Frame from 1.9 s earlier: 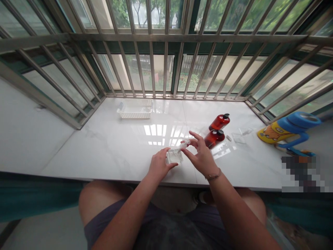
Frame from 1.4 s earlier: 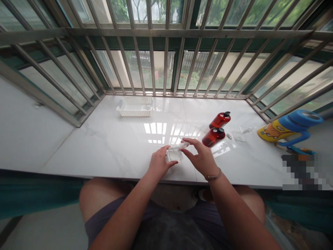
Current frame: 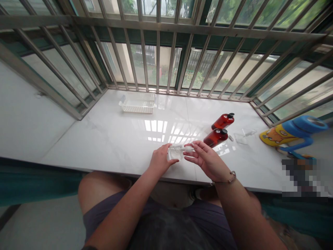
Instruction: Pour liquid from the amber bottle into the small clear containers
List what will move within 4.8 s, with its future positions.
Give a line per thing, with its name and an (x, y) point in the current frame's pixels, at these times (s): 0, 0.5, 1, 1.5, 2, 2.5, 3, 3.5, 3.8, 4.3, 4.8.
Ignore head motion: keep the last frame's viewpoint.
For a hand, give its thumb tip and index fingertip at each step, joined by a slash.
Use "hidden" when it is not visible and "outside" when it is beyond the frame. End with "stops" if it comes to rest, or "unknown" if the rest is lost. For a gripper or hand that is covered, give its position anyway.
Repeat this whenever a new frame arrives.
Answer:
white pump dispenser top: (188, 149) (187, 149) (187, 150) (188, 150) (187, 148) (189, 150) (189, 150) (188, 151) (190, 151) (196, 157) (207, 155)
left hand: (177, 161)/(172, 146) (177, 161)/(172, 146) (178, 161)/(172, 145) (178, 161)/(172, 145) (177, 161)/(172, 145) (177, 161)/(172, 145) (178, 161)/(172, 145) (177, 161)/(172, 145) (177, 161)/(172, 145) (177, 161)/(172, 145) (171, 162)/(165, 150)
right hand: (194, 145)/(192, 146) (193, 148)/(195, 148) (193, 148)/(196, 149) (193, 148)/(197, 150) (193, 146)/(194, 148) (196, 147)/(200, 150) (196, 147)/(200, 150) (197, 148)/(200, 151) (198, 149)/(201, 152) (202, 157)/(204, 158) (202, 162)/(202, 156)

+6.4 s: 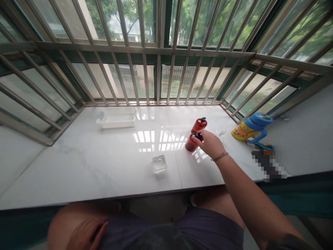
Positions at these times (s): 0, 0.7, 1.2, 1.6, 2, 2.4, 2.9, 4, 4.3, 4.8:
amber bottle: (193, 143) (171, 210) (158, 218) (153, 219) (155, 213) (156, 221) (139, 208) (149, 208) (140, 205) (136, 201)
black bottle cap: (198, 135) (177, 204) (159, 207) (155, 207) (157, 206) (159, 210) (195, 161) (199, 157) stops
right hand: (194, 138)/(198, 136) (179, 207)/(176, 198) (160, 211)/(159, 210) (159, 216)/(153, 208) (161, 220)/(152, 202) (164, 223)/(157, 217) (194, 162)/(193, 159) unknown

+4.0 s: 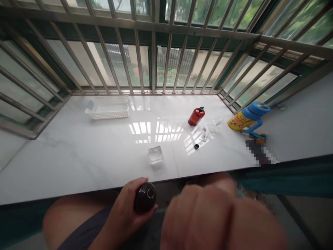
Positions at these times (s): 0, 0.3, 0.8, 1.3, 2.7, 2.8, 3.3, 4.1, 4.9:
clear square bottle: (156, 156) (156, 156) (156, 158) (157, 161) (164, 157) (165, 156) (166, 156) (164, 156) (163, 154)
amber bottle: (145, 198) (135, 196) (129, 192) (129, 189) (145, 166) stops
left hand: (150, 204)/(144, 181) (142, 201)/(135, 179) (138, 197)/(130, 176) (138, 194)/(129, 171) (151, 173)/(147, 152) (152, 172)/(148, 151) (154, 173)/(149, 152) (155, 173)/(148, 153) (155, 172)/(147, 153)

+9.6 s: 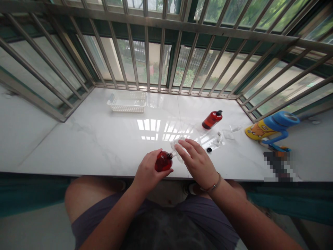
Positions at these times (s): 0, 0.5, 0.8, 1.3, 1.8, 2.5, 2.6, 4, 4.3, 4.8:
clear square bottle: (179, 150) (178, 150) (179, 150) (179, 150) (179, 149) (179, 146) (179, 146) (180, 137) stops
amber bottle: (163, 161) (163, 162) (163, 163) (163, 162) (163, 162) (164, 160) (164, 159) (166, 154) stops
left hand: (170, 170)/(163, 151) (170, 171)/(162, 151) (170, 171)/(162, 151) (171, 171)/(163, 151) (171, 170)/(163, 151) (172, 168)/(163, 149) (173, 168)/(163, 149) (176, 163)/(166, 143) stops
right hand: (184, 155)/(174, 147) (182, 155)/(174, 148) (183, 155)/(173, 148) (183, 155)/(173, 148) (183, 155)/(173, 148) (184, 152)/(172, 146) (185, 152)/(172, 146) (187, 146)/(175, 140) stops

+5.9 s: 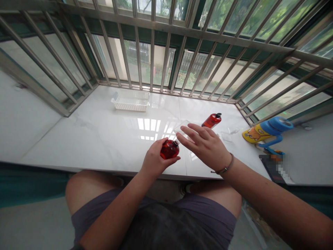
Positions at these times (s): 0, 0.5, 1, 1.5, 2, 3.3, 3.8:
clear square bottle: (184, 131) (183, 130) (183, 130) (183, 131) (186, 139) (201, 151) (200, 152)
amber bottle: (169, 150) (170, 150) (169, 150) (169, 150) (169, 152) (170, 158) (171, 158)
left hand: (179, 158)/(169, 139) (179, 158)/(169, 140) (178, 158)/(169, 140) (178, 159)/(169, 140) (178, 160)/(169, 141) (178, 168)/(169, 145) (179, 170)/(171, 146)
right hand: (188, 141)/(177, 136) (189, 140)/(177, 136) (189, 141)/(177, 136) (188, 141)/(176, 137) (190, 144)/(178, 135) (210, 146)/(204, 140) (203, 147)/(198, 139)

